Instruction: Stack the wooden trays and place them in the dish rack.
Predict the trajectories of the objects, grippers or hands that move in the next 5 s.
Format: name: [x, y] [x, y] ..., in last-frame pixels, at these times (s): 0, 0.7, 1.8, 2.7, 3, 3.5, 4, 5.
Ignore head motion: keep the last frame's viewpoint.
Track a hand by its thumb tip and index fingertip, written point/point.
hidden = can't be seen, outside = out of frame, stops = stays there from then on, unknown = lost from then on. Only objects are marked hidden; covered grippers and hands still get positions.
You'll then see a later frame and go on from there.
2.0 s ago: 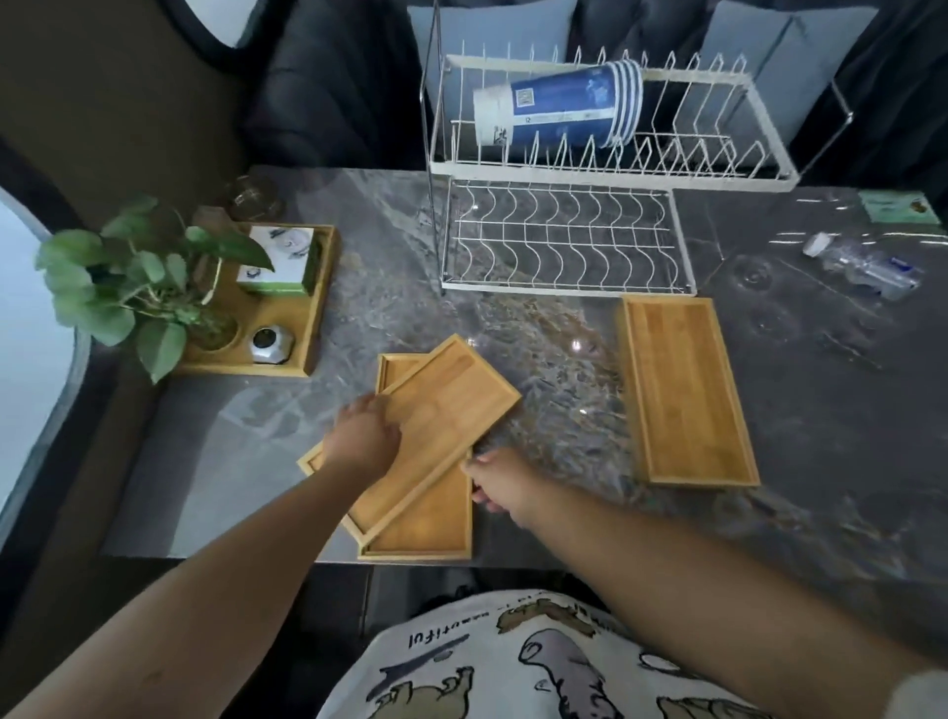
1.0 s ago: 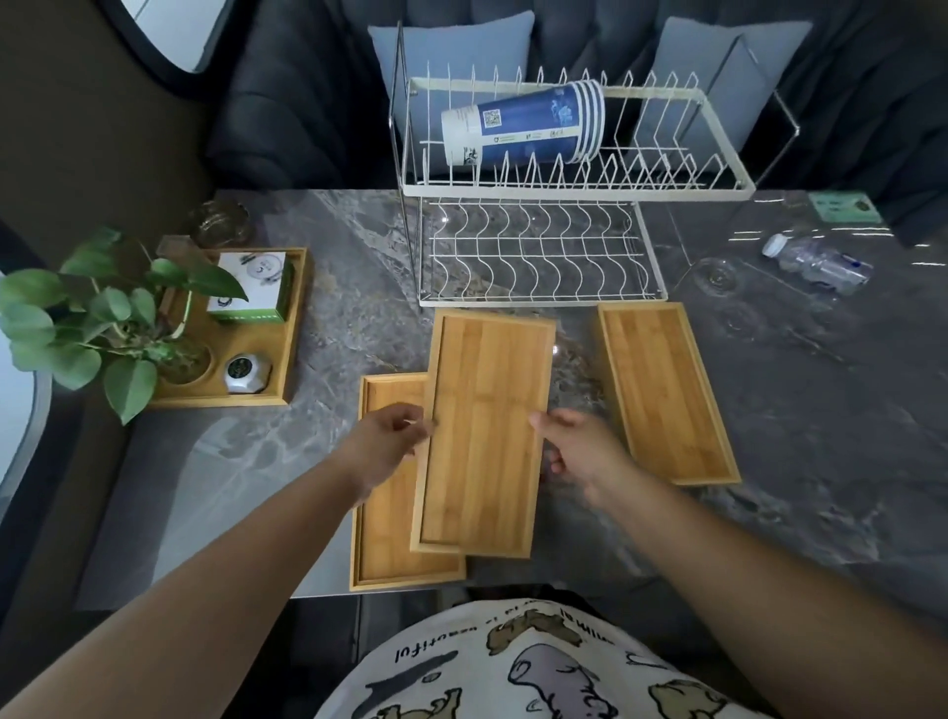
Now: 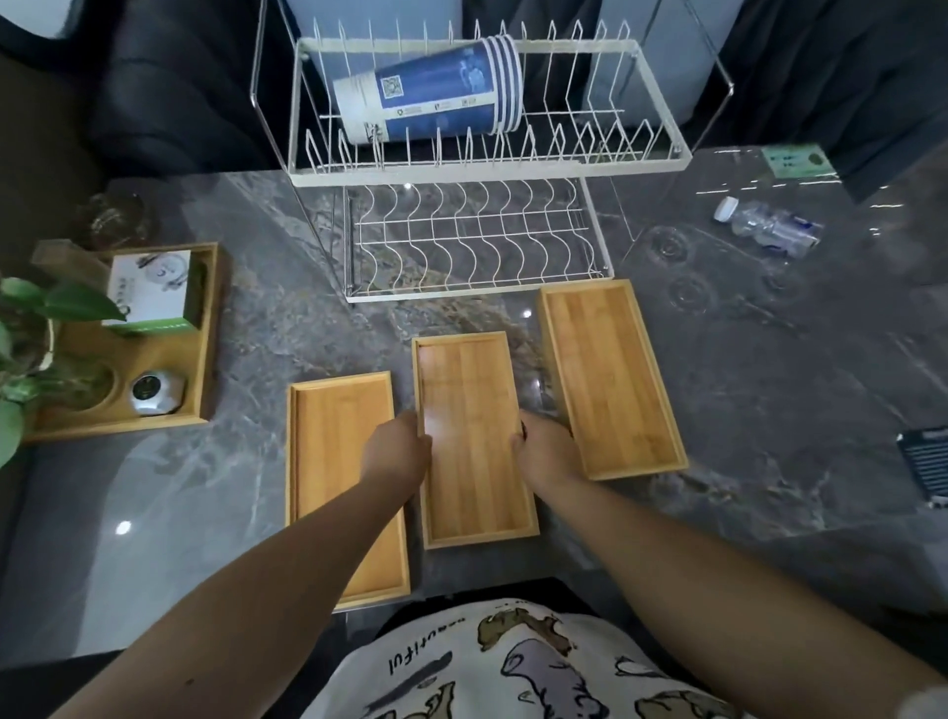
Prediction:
shallow wooden tray: [472, 436] [413, 445] [413, 445] hidden hidden hidden hidden hidden
shallow wooden tray: [341, 467] [341, 467] [411, 439] [473, 431] [473, 431] [471, 427] [603, 363] [622, 369]
left hand: [425, 425]/[428, 426] [370, 439]/[364, 422] [352, 446]/[359, 467] [418, 438]/[422, 450] [424, 447]/[423, 458] [415, 452]/[432, 437] [547, 388]/[560, 383] [600, 401]/[578, 391]
right hand: [515, 431]/[505, 428] [476, 447]/[477, 442] [461, 425]/[463, 431] [517, 419]/[515, 418] [509, 431]/[516, 436] [523, 423]/[510, 432] [648, 372]/[633, 380] [666, 381]/[653, 384]

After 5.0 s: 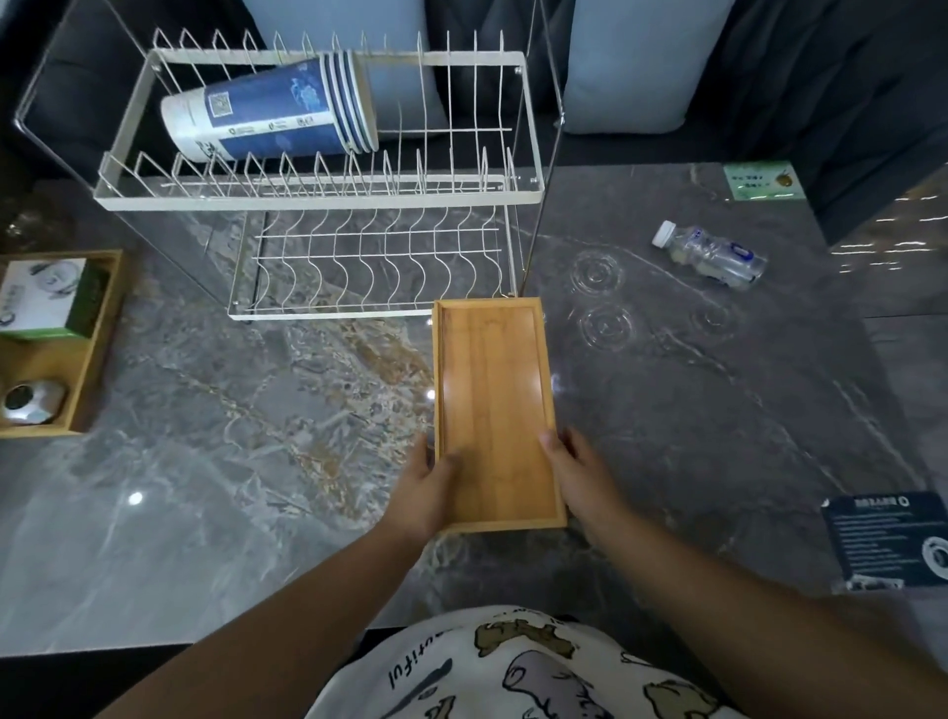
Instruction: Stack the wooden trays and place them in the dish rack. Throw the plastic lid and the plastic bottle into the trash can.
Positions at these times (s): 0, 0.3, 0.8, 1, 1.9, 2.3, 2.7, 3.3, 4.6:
shallow wooden tray: [496, 411] [496, 413] [488, 424] [475, 427] [379, 245] [384, 247] [373, 244] stops
stack of wooden trays: hidden hidden hidden hidden [404, 347] [408, 345] [401, 340] [398, 295] [398, 295]
clear plastic lid: [714, 316] [714, 316] [714, 316] [714, 316] [714, 316] [714, 316] [714, 316] [714, 316] [714, 344]
left hand: [460, 445]/[451, 429] [465, 460]/[456, 436] [453, 474]/[450, 446] [437, 479]/[438, 456] [333, 268]/[338, 283] [332, 260]/[340, 270] [317, 288]/[329, 271] [406, 452]/[385, 394] [560, 418]/[530, 379]
right hand: [540, 428]/[537, 427] [533, 449]/[527, 443] [523, 466]/[525, 454] [511, 469]/[512, 461] [407, 268]/[408, 277] [409, 263]/[420, 272] [416, 262]/[403, 262] [468, 443]/[501, 394] [694, 365]/[708, 345]

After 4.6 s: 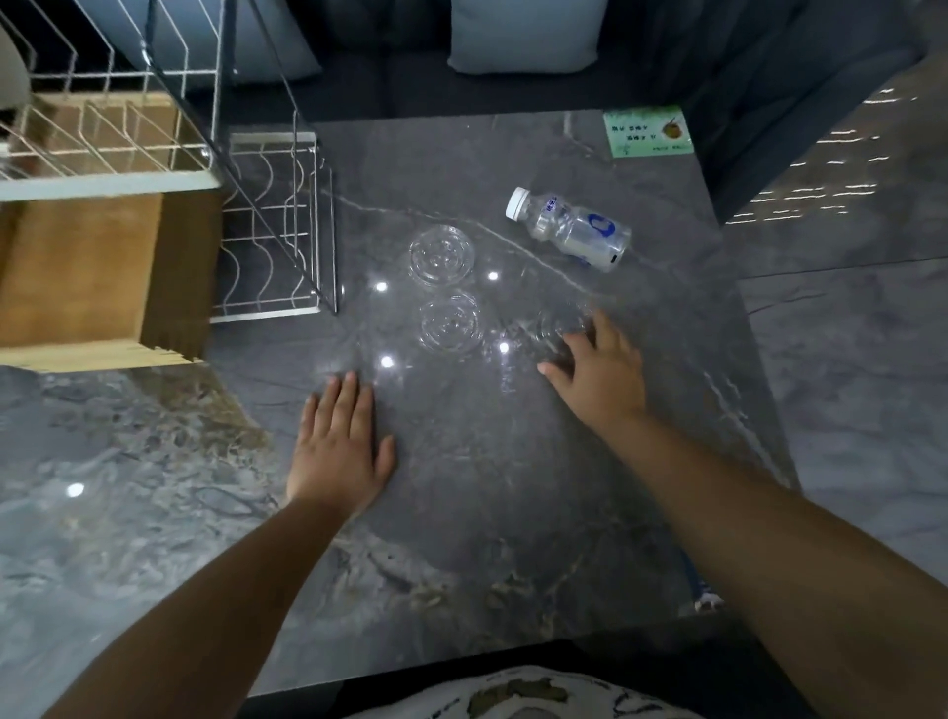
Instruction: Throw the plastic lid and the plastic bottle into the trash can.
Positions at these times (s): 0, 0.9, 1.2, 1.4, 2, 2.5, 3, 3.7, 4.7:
clear plastic lid: [570, 338] [447, 319] [448, 326] [448, 316] [441, 253] [442, 248] [445, 307] [469, 339] [576, 414]
right hand: [546, 364]/[568, 338] [444, 361]/[461, 339] [440, 368]/[459, 335] [442, 351]/[464, 321] [434, 288]/[456, 266] [449, 289]/[458, 285] [468, 293]/[473, 296] [449, 384]/[477, 317] [553, 439]/[591, 405]

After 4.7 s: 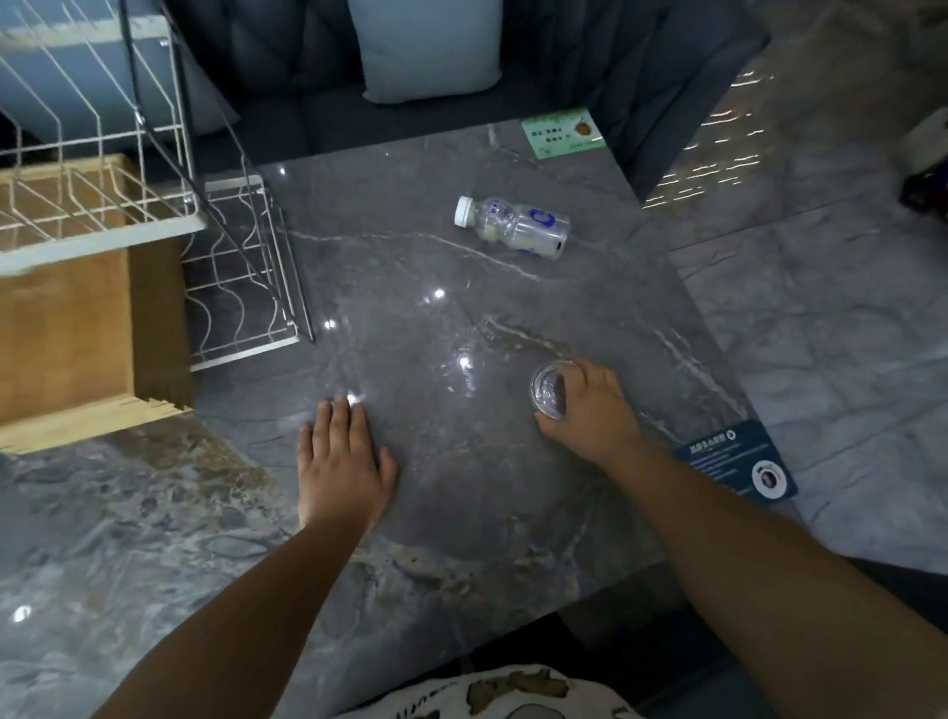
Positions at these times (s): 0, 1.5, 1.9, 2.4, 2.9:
clear plastic lid: [554, 390] [639, 344] [694, 433] [865, 435] [808, 356]
clear plastic bottle with white cap: [514, 225] [519, 296] [615, 430] [794, 421] [759, 383]
left hand: [382, 449]/[350, 413] [533, 272]/[492, 271] [629, 420]/[607, 415] [817, 415]/[794, 413] [760, 368]/[735, 378]
right hand: [539, 417]/[565, 380] [640, 371]/[643, 330] [691, 457]/[697, 406] [855, 456]/[876, 422] [815, 378]/[810, 346]

